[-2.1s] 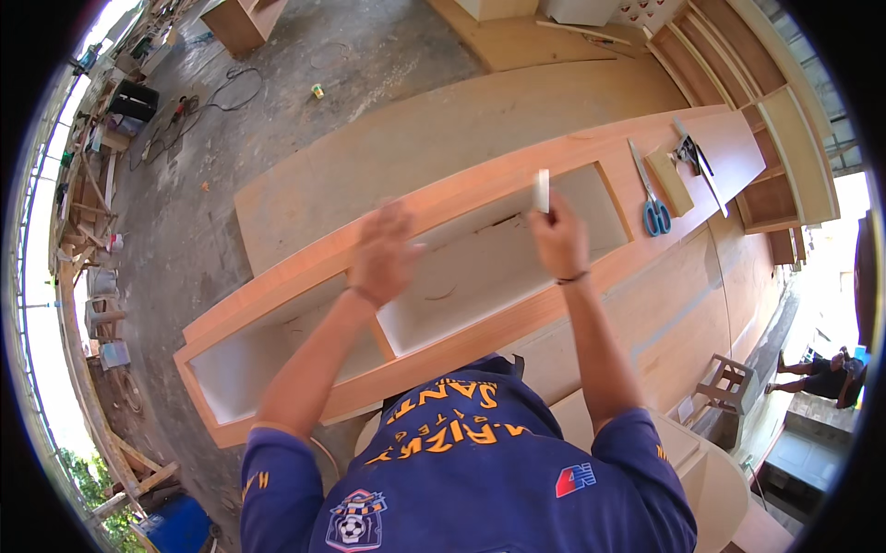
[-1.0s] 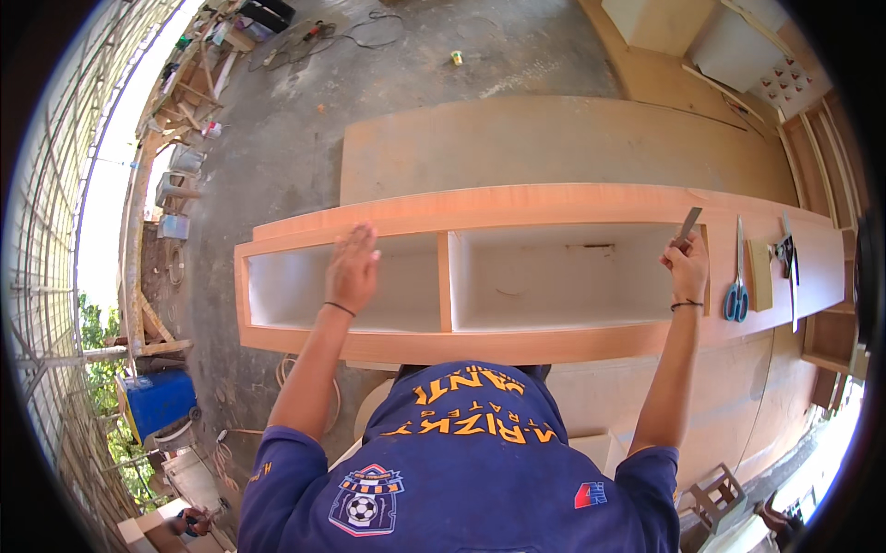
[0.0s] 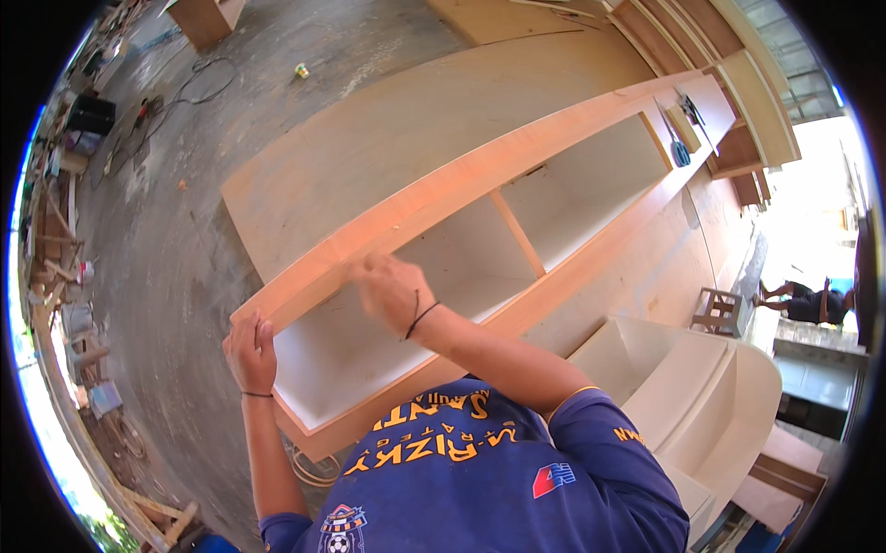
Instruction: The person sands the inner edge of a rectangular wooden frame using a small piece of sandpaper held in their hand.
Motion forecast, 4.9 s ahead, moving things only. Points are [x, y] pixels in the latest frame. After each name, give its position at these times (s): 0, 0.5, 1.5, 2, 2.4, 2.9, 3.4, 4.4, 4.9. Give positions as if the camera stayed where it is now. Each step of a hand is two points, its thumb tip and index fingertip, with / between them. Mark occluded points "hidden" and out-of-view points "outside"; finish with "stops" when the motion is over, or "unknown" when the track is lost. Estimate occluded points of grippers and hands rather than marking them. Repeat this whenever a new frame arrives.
thin metal scraper blade: [354, 268] [568, 129] [519, 160] [555, 134] [356, 267] [543, 140] [507, 152] [459, 201] [550, 141]
left hand: [269, 323]/[259, 311] [282, 331]/[259, 318] [226, 349]/[226, 337] [223, 345]/[225, 333] [223, 348]/[225, 336] [224, 346]/[227, 334] [223, 347]/[227, 336] [223, 344]/[225, 334] [222, 340]/[227, 329]
right hand: [382, 269]/[367, 255] [568, 155]/[566, 136] [520, 177]/[517, 158] [548, 161]/[547, 146] [374, 279]/[365, 267] [545, 167]/[543, 147] [503, 179]/[502, 159] [463, 219]/[452, 197] [550, 165]/[545, 142]

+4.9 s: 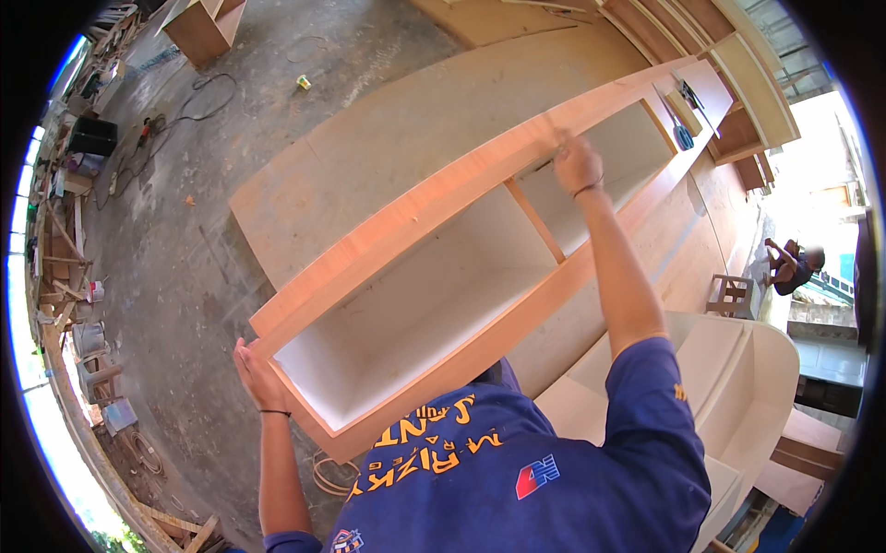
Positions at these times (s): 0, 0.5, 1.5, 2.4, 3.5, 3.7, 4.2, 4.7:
thin metal scraper blade: [554, 131] [536, 136] [529, 137] [356, 264] [572, 119] [494, 166] [507, 150] [474, 167]
left hand: [240, 345]/[243, 335] [241, 345]/[244, 337] [255, 341]/[250, 340] [245, 343]/[248, 337] [390, 280]/[374, 242] [402, 280]/[388, 242] [401, 272]/[389, 248] [271, 353]/[251, 341]
right hand: [556, 155]/[549, 132] [532, 160]/[524, 137] [538, 158]/[524, 141] [398, 265]/[371, 250] [574, 135]/[566, 121] [525, 166]/[508, 154] [526, 157]/[515, 141] [489, 185]/[474, 163]

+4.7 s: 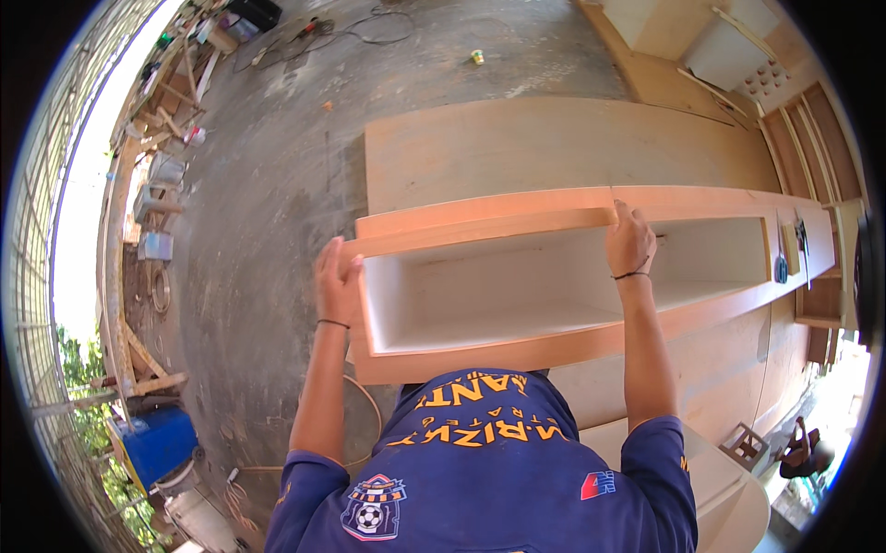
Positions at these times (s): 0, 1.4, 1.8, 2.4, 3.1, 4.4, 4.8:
thin metal scraper blade: [612, 202] [456, 232] [614, 208] [445, 233] [626, 215] [404, 258] [576, 224]
left hand: [357, 259]/[344, 240] [357, 252]/[369, 240] [361, 228]/[381, 238] [366, 232]/[389, 241] [360, 231]/[388, 241] [357, 235]/[381, 236] [359, 234]/[382, 236]
right hand: [617, 224]/[613, 199] [458, 250]/[457, 227] [602, 235]/[607, 224] [451, 254]/[448, 232] [617, 236]/[625, 224] [426, 265]/[429, 253] [568, 240]/[573, 223]

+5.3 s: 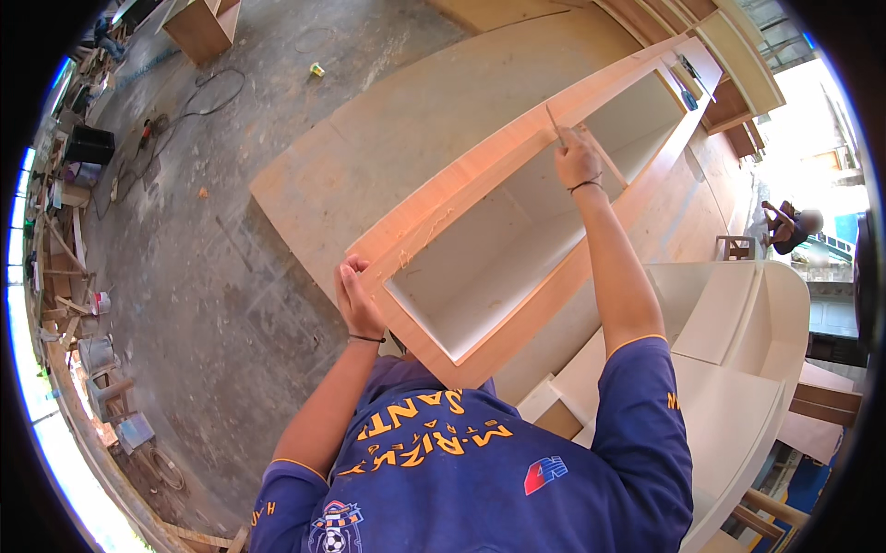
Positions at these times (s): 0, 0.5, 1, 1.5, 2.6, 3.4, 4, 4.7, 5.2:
thin metal scraper blade: [555, 126] [529, 136] [384, 270] [429, 221] [488, 180] [454, 211] [459, 204] [396, 254] [415, 236]
right hand: [556, 148]/[549, 129] [530, 166]/[528, 148] [420, 254]/[414, 239] [466, 215]/[449, 197] [490, 190]/[486, 178] [457, 220]/[453, 209] [468, 214]/[466, 204] [411, 261]/[408, 253] [430, 245]/[427, 234]

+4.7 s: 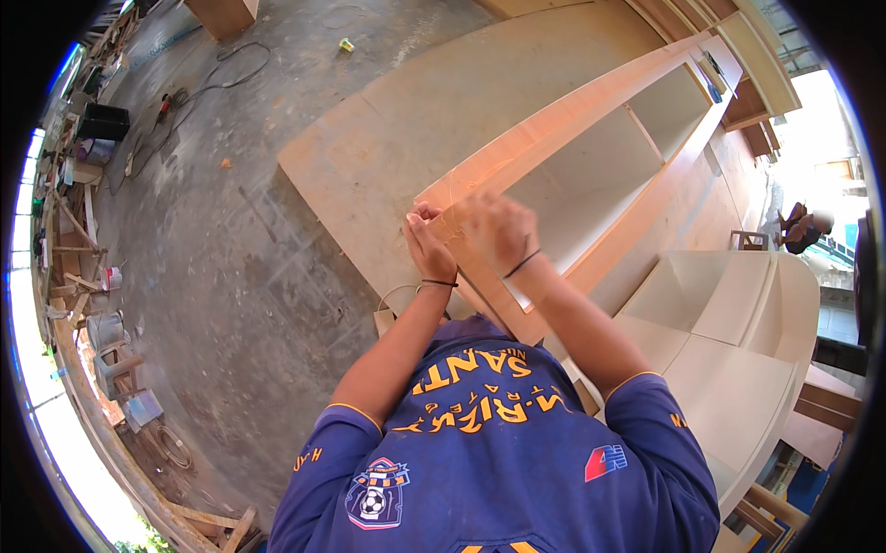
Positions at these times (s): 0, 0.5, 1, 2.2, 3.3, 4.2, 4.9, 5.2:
thin metal scraper blade: [462, 205] [483, 189] [488, 188] [540, 169] [452, 228] [430, 234] [481, 204] [520, 177]
left hand: [408, 217]/[427, 206] [408, 217]/[427, 205] [410, 215]/[427, 203] [446, 222]/[438, 215] [425, 216]/[429, 221] [424, 195]/[428, 190] [440, 188]/[442, 196] [438, 189]/[440, 197]
right hand: [478, 212]/[475, 205] [498, 198]/[494, 188] [499, 199]/[488, 191] [539, 193]/[539, 193] [476, 237]/[473, 223] [467, 241]/[464, 230] [490, 221]/[489, 215] [516, 202]/[510, 191]

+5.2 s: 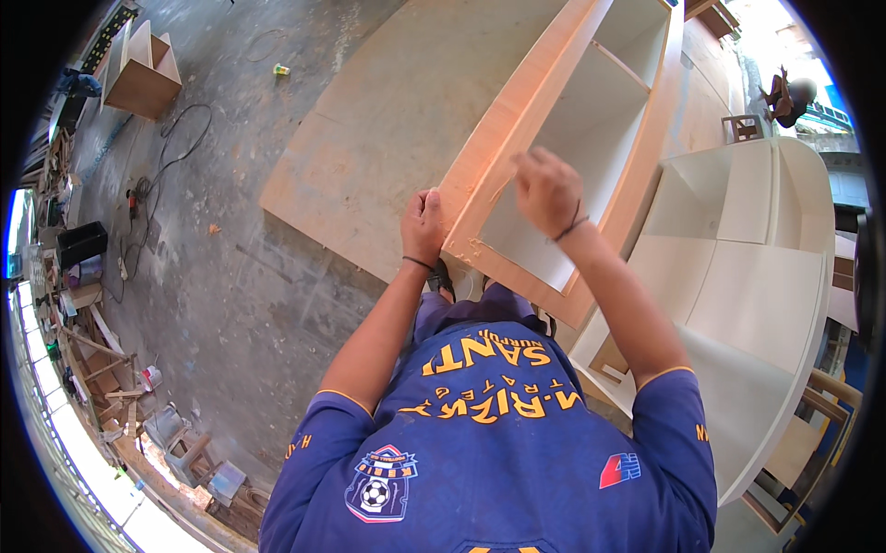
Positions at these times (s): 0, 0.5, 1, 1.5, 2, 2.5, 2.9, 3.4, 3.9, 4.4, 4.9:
thin metal scraper blade: [514, 158] [514, 151] [530, 121] [514, 153] [482, 207] [466, 226] [487, 192] [469, 219] [464, 233] [454, 239] [498, 171]
right hand: [518, 185]/[508, 175] [522, 171]/[515, 164] [537, 150]/[529, 138] [523, 179]/[514, 166] [494, 213]/[490, 205] [486, 236]/[477, 226] [497, 213]/[490, 204] [492, 229]/[484, 219] [486, 244]/[482, 233] [490, 241]/[483, 229] [510, 192]/[502, 181]

